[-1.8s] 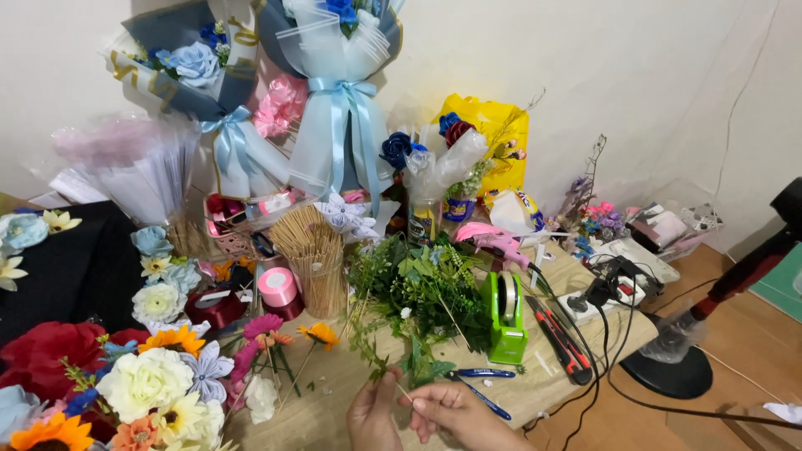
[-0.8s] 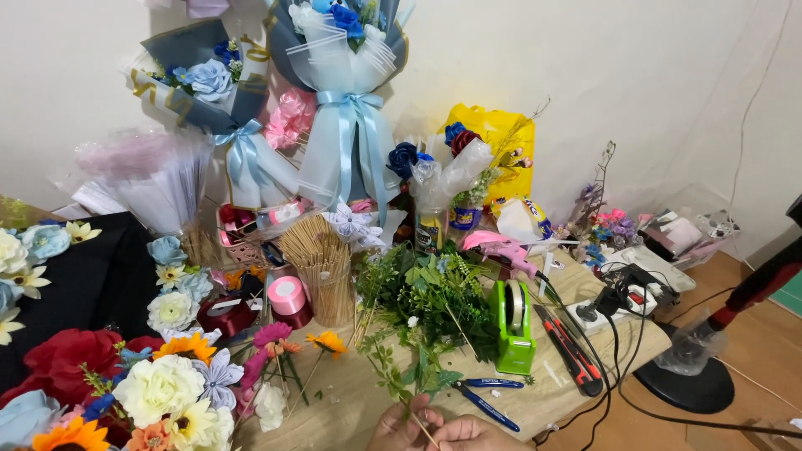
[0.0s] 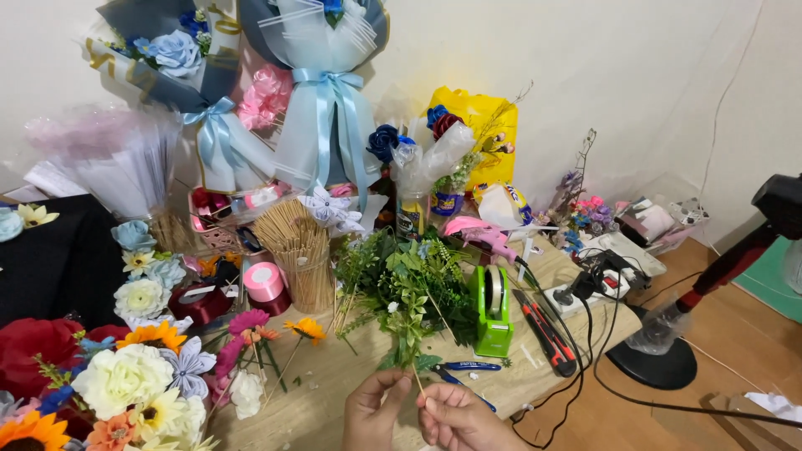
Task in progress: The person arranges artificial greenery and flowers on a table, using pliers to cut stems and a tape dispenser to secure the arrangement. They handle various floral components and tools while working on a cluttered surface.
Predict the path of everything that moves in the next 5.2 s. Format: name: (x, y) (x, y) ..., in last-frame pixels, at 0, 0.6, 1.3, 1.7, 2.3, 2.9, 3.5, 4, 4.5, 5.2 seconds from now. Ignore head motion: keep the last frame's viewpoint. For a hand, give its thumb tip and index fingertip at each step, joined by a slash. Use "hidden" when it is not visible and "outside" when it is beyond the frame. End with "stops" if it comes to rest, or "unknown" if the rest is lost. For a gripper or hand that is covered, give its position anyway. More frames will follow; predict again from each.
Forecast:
small-leaved greenery sprig on a wooden skewer: (409, 338) (383, 345) (374, 320) (366, 322) (376, 323) (359, 324) stops
left hand: (406, 380)/(410, 377) (401, 370)/(400, 369) (378, 346)/(377, 342) (375, 347)/(377, 352) (373, 354)/(376, 352) (366, 348)/(367, 350) (368, 351)/(365, 350) (371, 354)/(371, 352) stops
right hand: (424, 403)/(419, 404) (407, 383)/(401, 380) (383, 358)/(382, 359) (374, 363)/(377, 366) (376, 365)/(380, 368) (373, 365)/(368, 364) (370, 367)/(370, 369) (372, 370)/(375, 372) stops

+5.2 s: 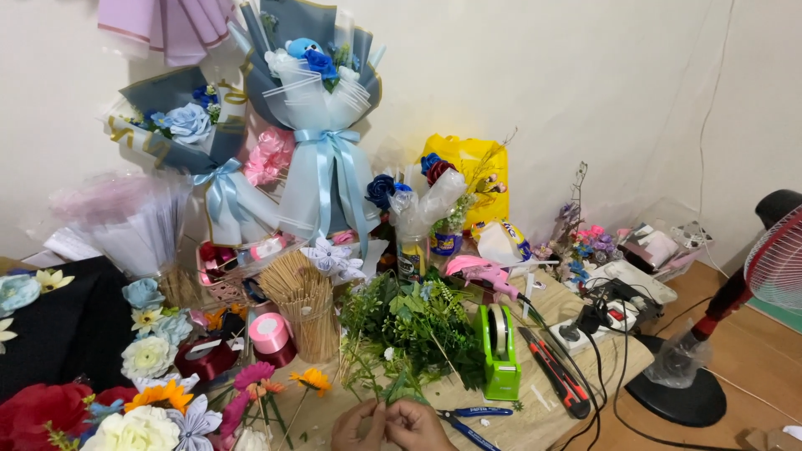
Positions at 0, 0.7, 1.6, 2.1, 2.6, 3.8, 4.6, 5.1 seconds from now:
small-leaved greenery sprig on a wooden skewer: (370, 376) (369, 380) (362, 388) (369, 381) (366, 389) (387, 377) (386, 382) (378, 377)

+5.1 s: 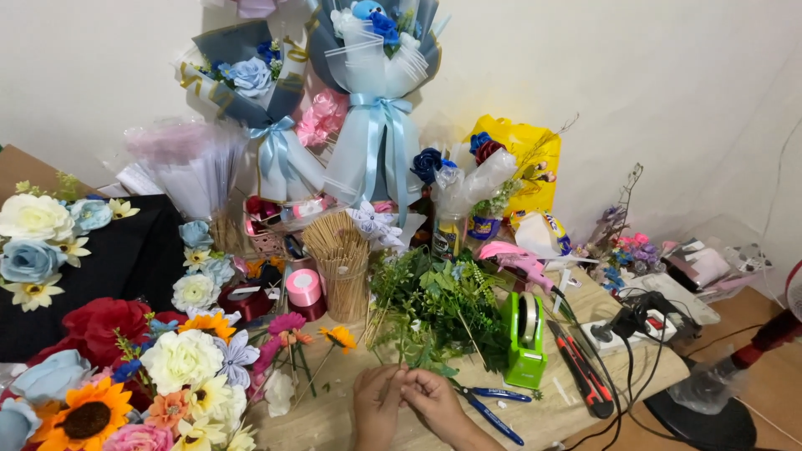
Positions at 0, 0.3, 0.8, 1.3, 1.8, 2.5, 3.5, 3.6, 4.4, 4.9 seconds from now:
small-leaved greenery sprig on a wooden skewer: (403, 343) (411, 347) (411, 347) (407, 346) (395, 341) (394, 347) (391, 350) (389, 348) (410, 345) (386, 350)
left hand: (400, 374)/(409, 375) (400, 374)/(406, 371) (400, 375)/(407, 376) (400, 373)/(400, 370) (391, 370)/(392, 365) (393, 373)/(393, 368) (398, 374)/(406, 376) stops

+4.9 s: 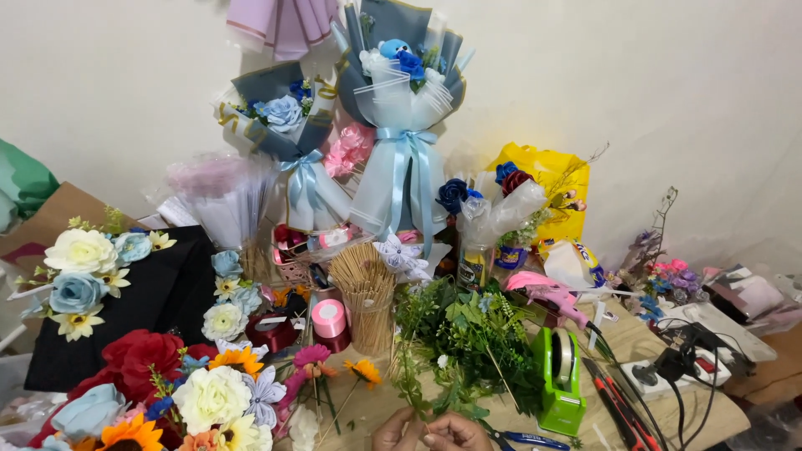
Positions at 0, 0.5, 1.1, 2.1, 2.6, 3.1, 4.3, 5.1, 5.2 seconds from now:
small-leaved greenery sprig on a wooden skewer: (412, 386) (420, 382) (417, 382) hidden hidden (442, 398) (458, 383) stops

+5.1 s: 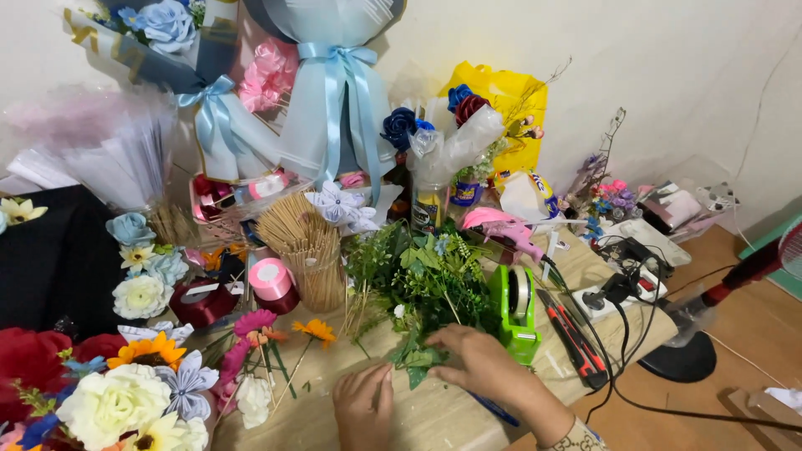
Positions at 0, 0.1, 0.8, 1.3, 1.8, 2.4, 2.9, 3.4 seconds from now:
broad green leaf sprig: (411, 360) (411, 360) (388, 360) (373, 370) (363, 375) (384, 381) (383, 371) (354, 360)
blue-handled cutting pliers: (494, 406) (494, 406) (494, 406) (475, 390) (460, 378) (426, 378) (423, 372) (437, 378)
left hand: (388, 377)/(390, 366) (388, 376)/(391, 367) (389, 380)/(395, 379) (389, 384)/(390, 373) (391, 378)/(389, 371) (414, 393)/(414, 399) (404, 383)/(407, 390) (381, 361)/(387, 371)
right hand: (431, 374)/(426, 348) (412, 386)/(414, 350) (436, 357)/(424, 338) (475, 409)/(470, 361) (467, 371)/(452, 359) (411, 389)/(405, 371) (406, 381)/(406, 363) (426, 396)/(417, 375)

